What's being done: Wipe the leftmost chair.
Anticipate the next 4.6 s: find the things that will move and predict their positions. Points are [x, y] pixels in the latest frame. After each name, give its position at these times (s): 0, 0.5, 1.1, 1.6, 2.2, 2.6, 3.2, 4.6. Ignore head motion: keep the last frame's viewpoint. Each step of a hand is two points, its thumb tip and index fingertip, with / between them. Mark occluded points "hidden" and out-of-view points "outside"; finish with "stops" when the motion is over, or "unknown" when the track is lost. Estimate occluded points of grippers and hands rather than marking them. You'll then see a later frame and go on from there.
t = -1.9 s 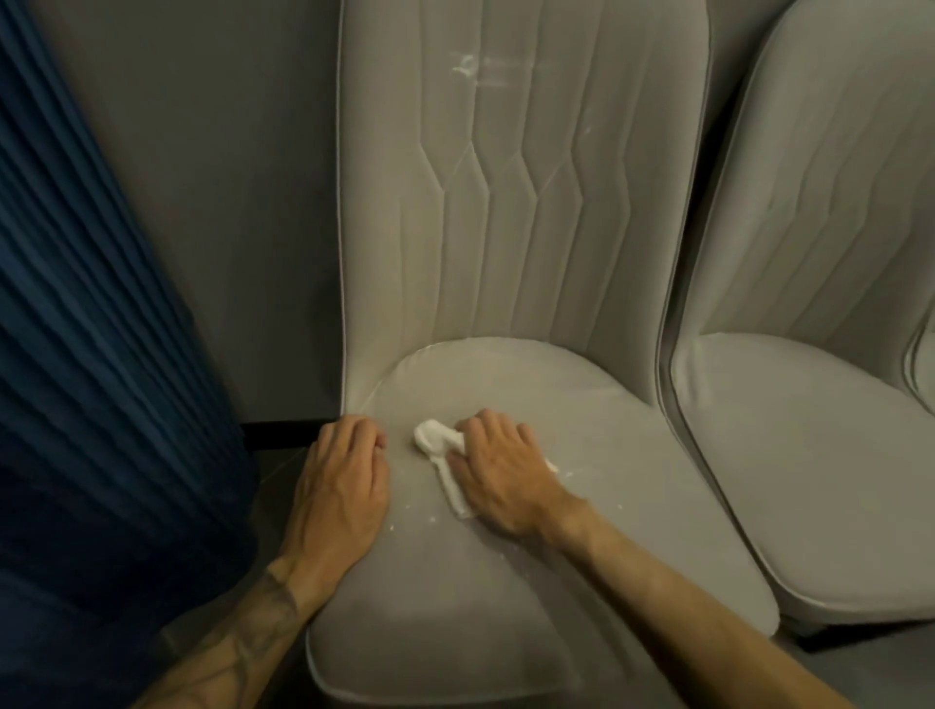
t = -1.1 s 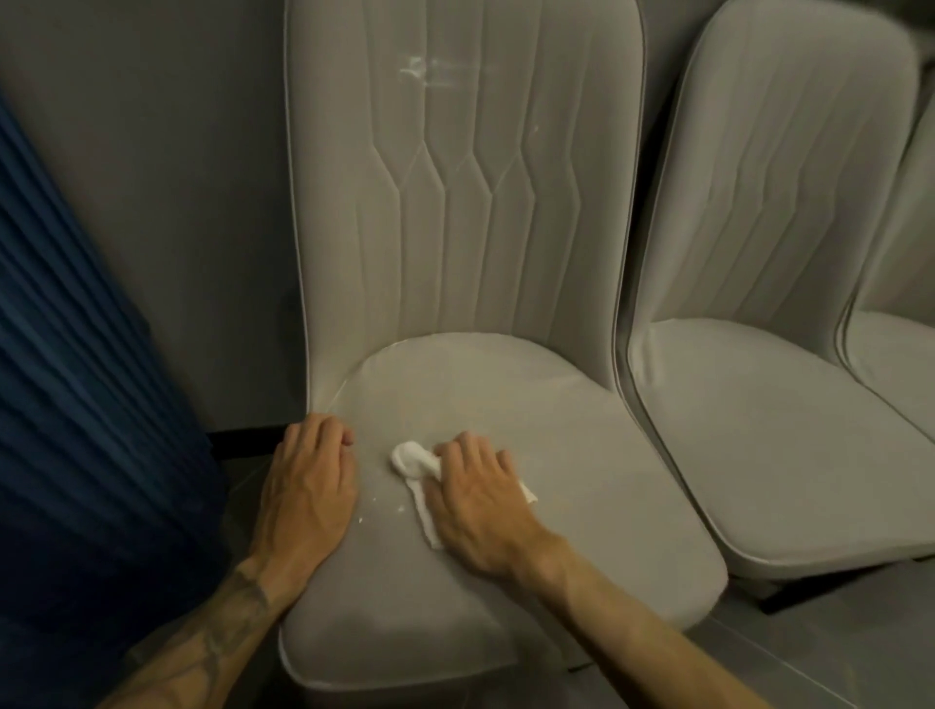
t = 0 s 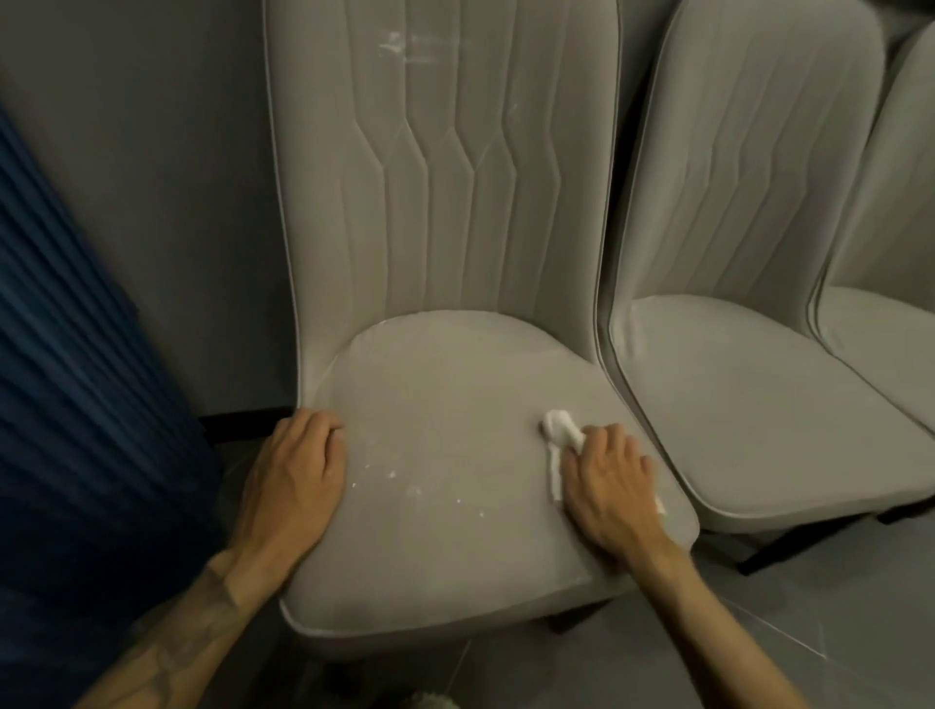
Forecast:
white cloth: [570, 447] [466, 493] [375, 462] [358, 396] [433, 556] [406, 563] [470, 546] [511, 324]
left hand: [331, 436]/[335, 442] [312, 495]/[316, 479] [304, 498]/[311, 482] [298, 492]/[300, 475] [284, 487]/[305, 489] [294, 490]/[302, 492] [301, 493]/[298, 492] [335, 388]/[323, 386]
right hand: [573, 447]/[584, 448] [470, 502]/[478, 496] [378, 466]/[386, 443] [357, 396]/[369, 385] [437, 566]/[444, 541] [404, 572]/[418, 552] [478, 560]/[485, 538] [517, 327]/[531, 329]

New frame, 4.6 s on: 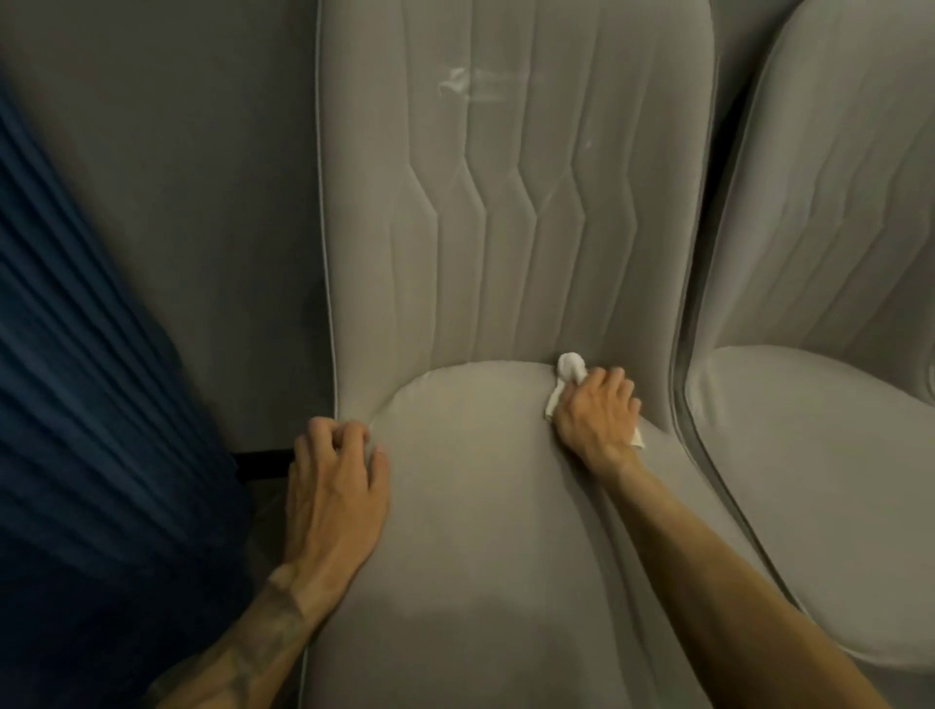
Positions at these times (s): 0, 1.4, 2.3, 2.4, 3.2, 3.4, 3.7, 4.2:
white cloth: [570, 382] [402, 404] [447, 373] [403, 386] [395, 397] [412, 390] [497, 271] [554, 207]
left hand: [373, 457]/[360, 454] [374, 454]/[367, 455] [373, 452]/[368, 454] [374, 452]/[367, 456] [368, 450]/[365, 461] [377, 436]/[361, 443] [368, 280]/[349, 270] [379, 124]/[357, 90]
right hand: [577, 386]/[592, 388] [404, 405]/[409, 396] [450, 380]/[460, 369] [404, 393]/[415, 377] [391, 406]/[399, 398] [420, 383]/[426, 398] [500, 277]/[513, 258] [549, 219]/[566, 189]

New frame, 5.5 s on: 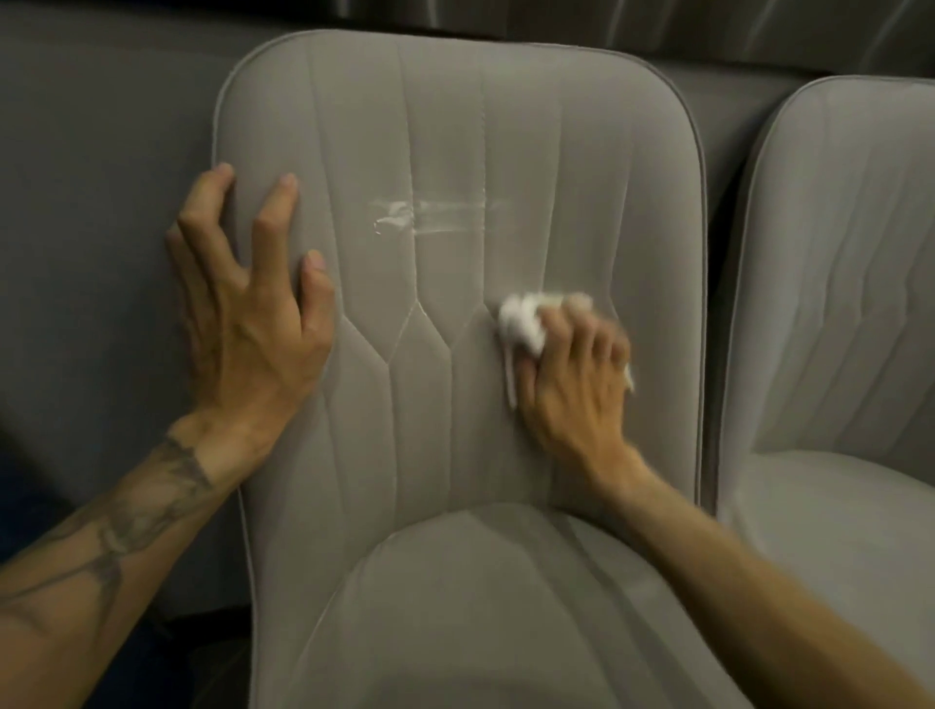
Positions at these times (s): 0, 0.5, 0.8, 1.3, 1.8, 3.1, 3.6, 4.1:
white cloth: [533, 325] [491, 366] [564, 138] [453, 212] [411, 268] [377, 210] [454, 113] [395, 162]
left hand: [297, 255]/[269, 183] [298, 253]/[271, 185] [296, 252]/[273, 184] [299, 253]/[273, 185] [299, 253]/[276, 188] [273, 266]/[272, 191] stops
right hand: [525, 345]/[546, 312] [484, 380]/[505, 345] [559, 148]/[597, 136] [448, 234]/[474, 203] [413, 283]/[429, 253] [372, 229]/[394, 194] [453, 130]/[482, 109] [396, 178]/[423, 163]

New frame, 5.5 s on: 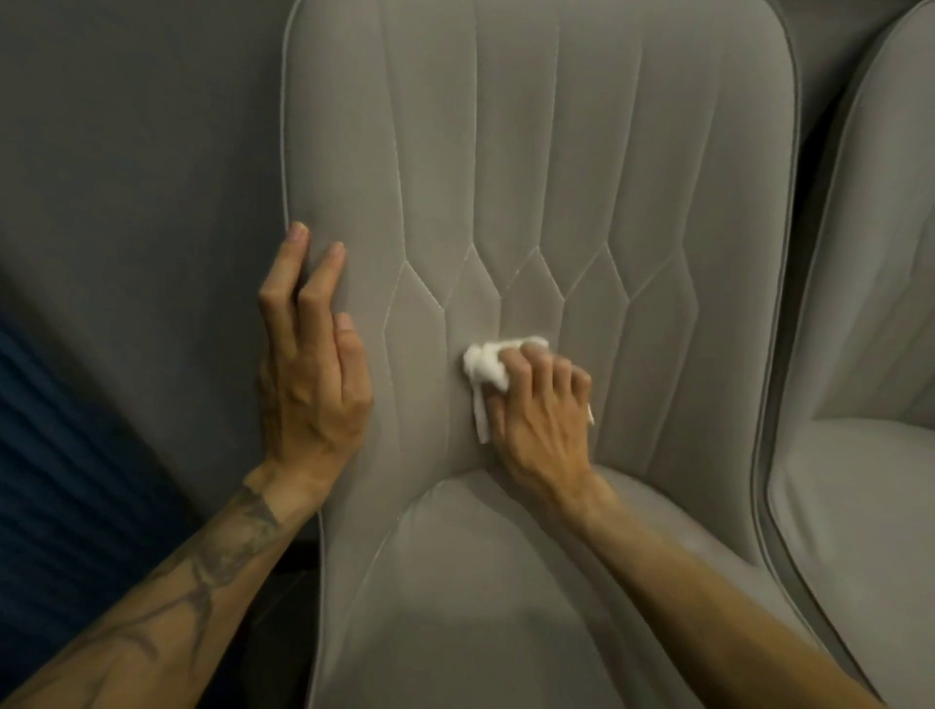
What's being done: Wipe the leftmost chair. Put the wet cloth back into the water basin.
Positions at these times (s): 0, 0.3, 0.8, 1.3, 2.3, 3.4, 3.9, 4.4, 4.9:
white cloth: [494, 370] [631, 231] [453, 471] [405, 545] hidden hidden hidden outside outside
left hand: [330, 311]/[323, 246] [328, 312]/[323, 245] [330, 309]/[324, 244] [343, 497]/[337, 419] unknown
right hand: [496, 381]/[507, 355] [630, 245]/[658, 225] [462, 458]/[470, 462] [411, 548]/[423, 534] unknown

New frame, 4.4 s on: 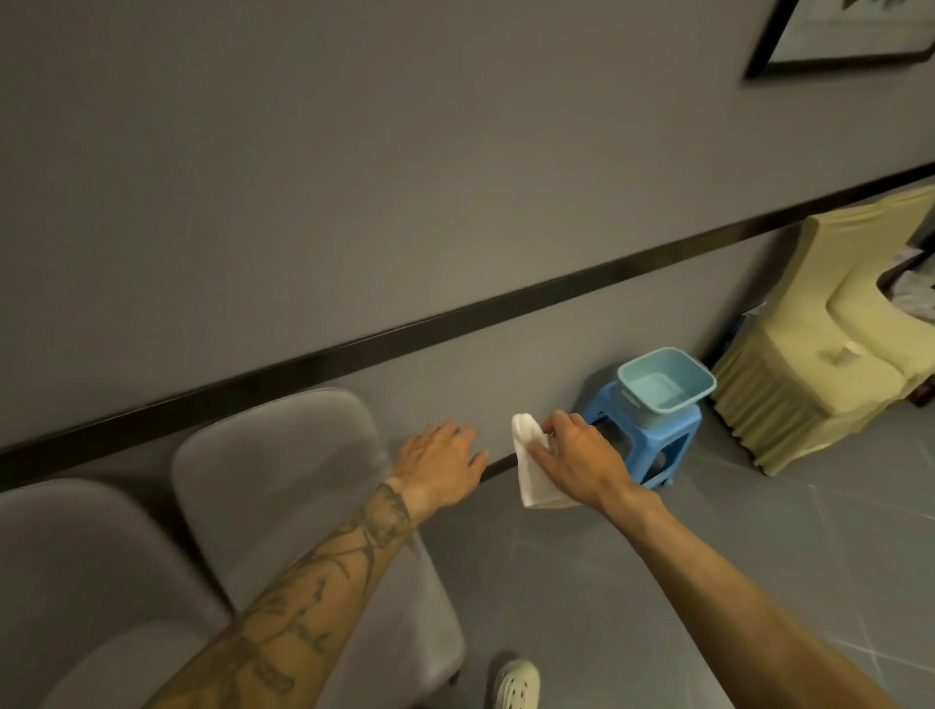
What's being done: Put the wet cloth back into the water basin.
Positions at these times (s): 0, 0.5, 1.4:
white cloth: [538, 462] [638, 351] [676, 357]
left hand: [485, 450]/[472, 433] [590, 341]/[569, 333] [639, 359]/[621, 357]
right hand: [529, 439]/[544, 435] [633, 336]/[637, 332] [667, 349]/[666, 347]

